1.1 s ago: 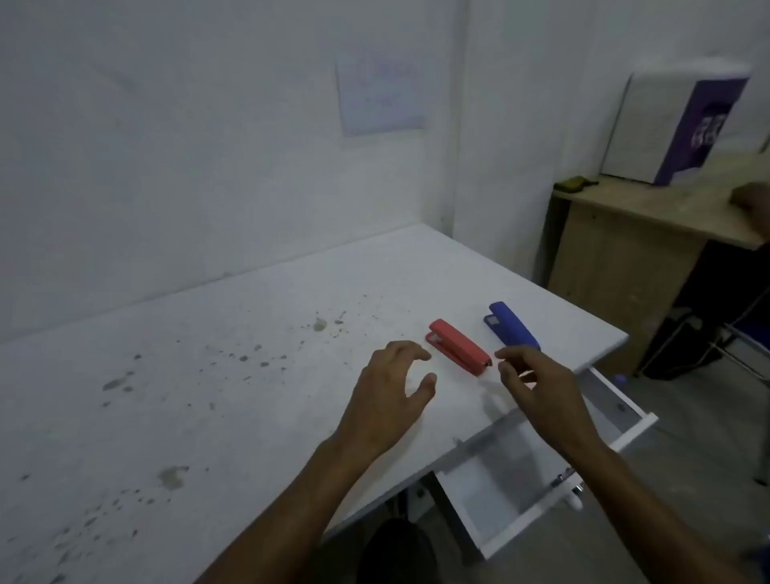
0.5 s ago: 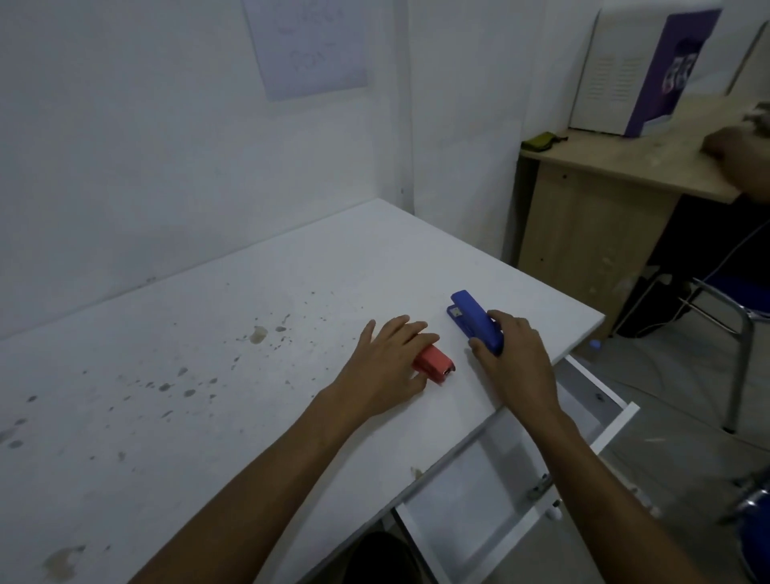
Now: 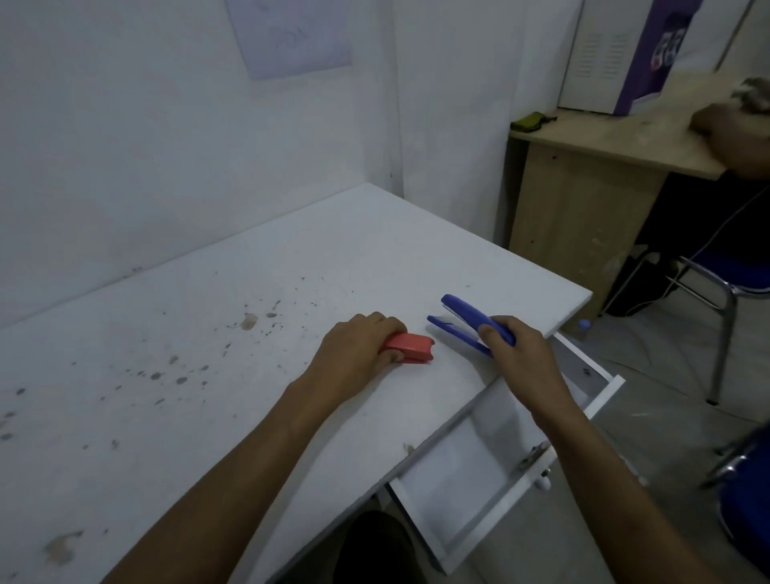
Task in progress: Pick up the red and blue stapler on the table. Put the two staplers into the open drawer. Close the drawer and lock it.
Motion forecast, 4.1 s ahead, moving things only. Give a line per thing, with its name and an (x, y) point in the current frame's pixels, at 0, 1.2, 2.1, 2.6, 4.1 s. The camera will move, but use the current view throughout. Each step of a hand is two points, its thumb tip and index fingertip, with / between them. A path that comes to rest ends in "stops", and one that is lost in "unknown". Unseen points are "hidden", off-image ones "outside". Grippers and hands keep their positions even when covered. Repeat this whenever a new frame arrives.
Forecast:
red stapler: (401, 347) (477, 452) (498, 464) (482, 486) hidden
blue stapler: (472, 324) (511, 397) (523, 417) (523, 417) hidden
white desk drawer: (503, 455) (503, 455) (503, 455) (503, 455) (469, 423)
drawer key with white fob: (543, 480) (543, 480) (543, 480) (544, 481) (473, 399)
left hand: (405, 347)/(404, 324) (500, 467)/(474, 432) (520, 468)/(488, 436) (467, 437)/(447, 386) (464, 421)/(439, 369)
right hand: (484, 325)/(483, 320) (518, 399)/(520, 394) (561, 453)/(561, 455) (545, 483)/(544, 476) (478, 400)/(470, 392)

